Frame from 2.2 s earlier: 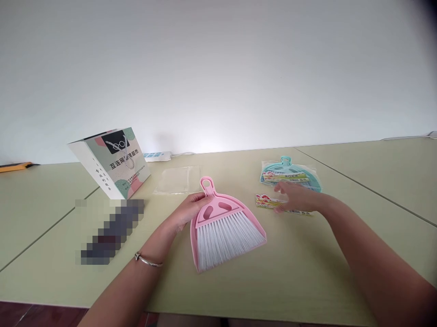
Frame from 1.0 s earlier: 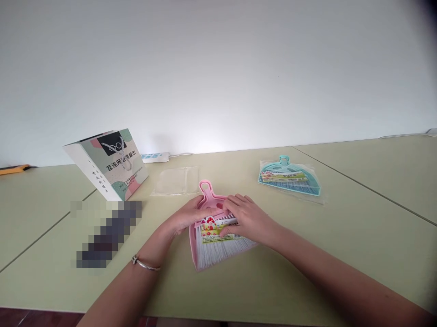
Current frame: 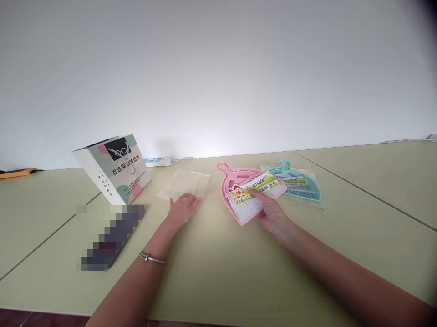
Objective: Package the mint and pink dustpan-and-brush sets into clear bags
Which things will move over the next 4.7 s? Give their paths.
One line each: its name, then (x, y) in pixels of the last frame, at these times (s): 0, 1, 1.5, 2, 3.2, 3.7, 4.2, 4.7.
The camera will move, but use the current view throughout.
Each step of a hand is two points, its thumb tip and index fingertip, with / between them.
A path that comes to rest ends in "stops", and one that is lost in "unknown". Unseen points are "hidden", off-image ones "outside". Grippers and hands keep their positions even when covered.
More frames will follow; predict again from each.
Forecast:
pink dustpan: (247, 191) (231, 202) (227, 207) (232, 193) (225, 197) (221, 198) (220, 197) (222, 188)
pink brush with white bristles: (242, 185) (226, 195) (222, 199) (227, 187) (222, 189) (219, 192) (218, 192) (221, 185)
colorful paper label: (253, 188) (239, 197) (233, 205) (242, 197) (228, 201) (223, 200) (221, 196) (224, 187)
clear plastic bag: (184, 186) (206, 183) (210, 187) (224, 178) (220, 181) (217, 188) (217, 191) (222, 187)
left hand: (202, 199)/(197, 204) (208, 200)/(212, 203) (215, 202)/(219, 204) (223, 209)/(227, 203) (217, 203)/(213, 189) (209, 196)/(209, 202) (212, 210)/(211, 196) (210, 197)/(206, 197)
right hand: (246, 189)/(251, 182) (233, 198)/(231, 193) (227, 204)/(225, 198) (235, 196)/(235, 189) (241, 189)/(240, 190) (236, 198)/(234, 195) (237, 197)/(235, 195) (237, 194)/(241, 200)

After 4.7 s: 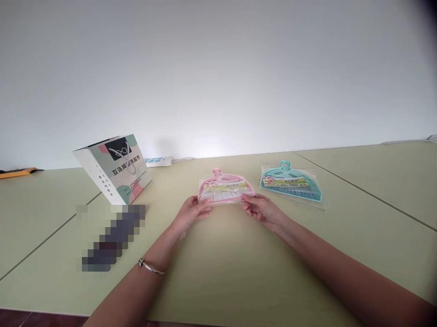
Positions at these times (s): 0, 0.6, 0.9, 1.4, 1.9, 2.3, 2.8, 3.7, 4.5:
pink dustpan: (224, 189) (218, 179) (219, 181) (221, 184) (215, 199) (214, 194) (219, 201) (221, 202) (223, 196)
pink brush with white bristles: (223, 185) (217, 174) (218, 176) (218, 177) (212, 190) (209, 187) (213, 196) (216, 196) (222, 191)
colorful paper label: (225, 187) (219, 183) (221, 185) (223, 189) (218, 198) (217, 192) (225, 199) (238, 225) (283, 217)
clear plastic bag: (224, 187) (219, 179) (220, 181) (221, 183) (218, 196) (218, 197) (216, 194) (191, 179) (191, 179)
left hand: (211, 197)/(207, 197) (203, 192)/(202, 184) (208, 194)/(190, 176) (211, 199)/(205, 186) (203, 191)/(197, 181) (199, 188)/(189, 185) (191, 184)/(190, 198) (215, 199)/(212, 194) (222, 204)/(210, 182)
right hand: (239, 195)/(243, 201) (233, 211)/(238, 181) (242, 194)/(242, 182) (243, 194)/(245, 184) (243, 193)/(240, 183) (235, 197)/(240, 197) (242, 196)/(253, 193) (242, 190)/(243, 191) (229, 198)/(228, 187)

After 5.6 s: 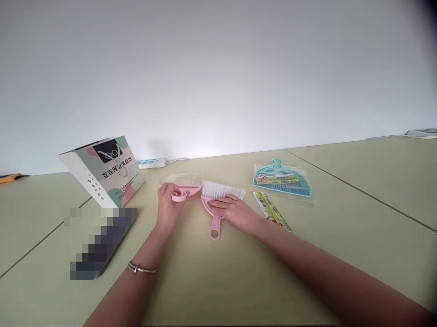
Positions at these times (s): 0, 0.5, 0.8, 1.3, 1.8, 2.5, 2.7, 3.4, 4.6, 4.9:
pink dustpan: (182, 189) (184, 191) (190, 203) stops
pink brush with white bristles: (221, 202) (213, 212) stops
mint dustpan: (281, 179) (278, 179) (263, 182) (229, 189) (203, 191) (256, 161) (271, 151) (196, 198) (184, 189) (184, 190)
mint brush with blue bristles: (280, 176) (277, 176) (261, 179) (226, 183) (196, 188) (250, 158) (263, 149) (200, 197) (222, 198) (224, 199)
colorful paper label: (277, 179) (275, 179) (262, 183) (228, 192) (207, 194) (251, 182) (282, 201) stops
clear plastic bag: (283, 182) (279, 182) (265, 186) (233, 196) (211, 196) (159, 181) (174, 184) stops
left hand: (185, 193)/(180, 197) (181, 210)/(190, 207) (182, 209)/(192, 205) (185, 187)/(185, 177) (180, 184)/(177, 190) (151, 182)/(150, 190) (157, 185)/(138, 178) (181, 187)/(183, 174) (190, 193)/(175, 191) (199, 200)/(176, 187)
right hand: (222, 211)/(208, 216) (292, 177)/(302, 172) unknown

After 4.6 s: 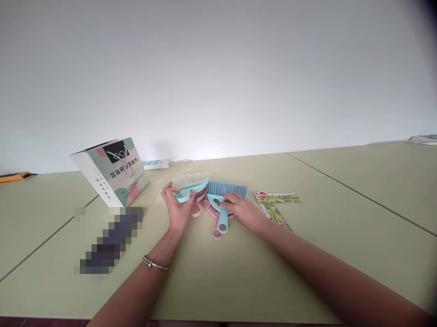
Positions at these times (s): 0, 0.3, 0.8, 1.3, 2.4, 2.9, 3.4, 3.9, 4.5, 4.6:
mint dustpan: (190, 189) (189, 189) (187, 186) (183, 162) (209, 219) (207, 217) (206, 212) (199, 217) (220, 226) (221, 227)
mint brush with blue bristles: (225, 199) (227, 200) (229, 200) (231, 199) (225, 192) (237, 197) (236, 191) (232, 202) (219, 219) (220, 219)
left hand: (194, 193)/(180, 191) (203, 201)/(180, 188) (195, 198)/(188, 202) (154, 178)/(149, 179) (201, 200)/(202, 193) (198, 199)/(200, 194) (194, 195)/(194, 190) (200, 193)/(201, 190) (217, 205)/(219, 200) (217, 206)/(219, 202)
right hand: (232, 207)/(219, 207) (234, 209)/(221, 207) (236, 202)/(224, 201) (245, 185)/(240, 180) (236, 192)/(228, 195) (251, 212)/(230, 202) (243, 194)/(235, 193) (241, 186)/(236, 184) (226, 202)/(222, 200) (227, 202)/(224, 195)

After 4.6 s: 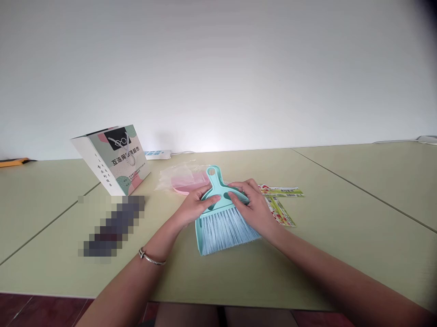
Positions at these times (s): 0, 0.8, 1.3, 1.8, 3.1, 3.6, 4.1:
mint dustpan: (224, 217) (221, 218) (226, 203) (220, 199) (234, 180) (243, 177) (232, 190)
mint brush with blue bristles: (223, 210) (220, 210) (224, 196) (217, 192) (229, 175) (237, 172) (226, 188)
colorful paper label: (282, 192) (282, 192) (282, 192) (280, 177) (241, 177) (249, 173) (238, 184)
left hand: (222, 196)/(223, 193) (218, 192)/(217, 195) (214, 191)/(213, 190) (210, 186)/(209, 185) (205, 182)/(199, 170) (195, 186)/(188, 204) (176, 193)/(180, 195)
right hand: (231, 193)/(228, 186) (227, 195)/(225, 200) (278, 178)/(287, 176) (282, 176)/(286, 178) (241, 181)/(241, 178) (249, 177)/(249, 173) (241, 186)/(238, 181)

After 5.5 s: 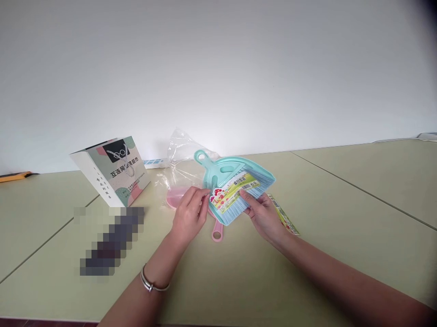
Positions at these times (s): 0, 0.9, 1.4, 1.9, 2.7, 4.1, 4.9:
mint dustpan: (234, 185) (226, 195) (228, 192) (222, 194) (221, 195) (221, 191) (226, 179)
mint brush with blue bristles: (228, 179) (221, 188) (225, 185) (219, 188) (220, 189) (221, 189) (226, 174)
colorful paper label: (234, 190) (231, 194) (233, 194) (223, 198) (220, 195) (221, 187) (224, 179)
clear plastic bag: (191, 165) (210, 176) (217, 176) (217, 178) (220, 186) (222, 188) (226, 186)
left hand: (206, 199)/(213, 194) (207, 198)/(211, 198) (196, 182)/(204, 185) (214, 200)/(205, 188) (215, 205)/(211, 194) (211, 202)/(210, 206) (209, 201)/(212, 192)
right hand: (240, 191)/(241, 188) (233, 198)/(231, 193) (235, 196)/(237, 191) (241, 188)/(237, 187) (237, 194)/(238, 199) (242, 193)/(238, 194) (242, 197)/(238, 185)

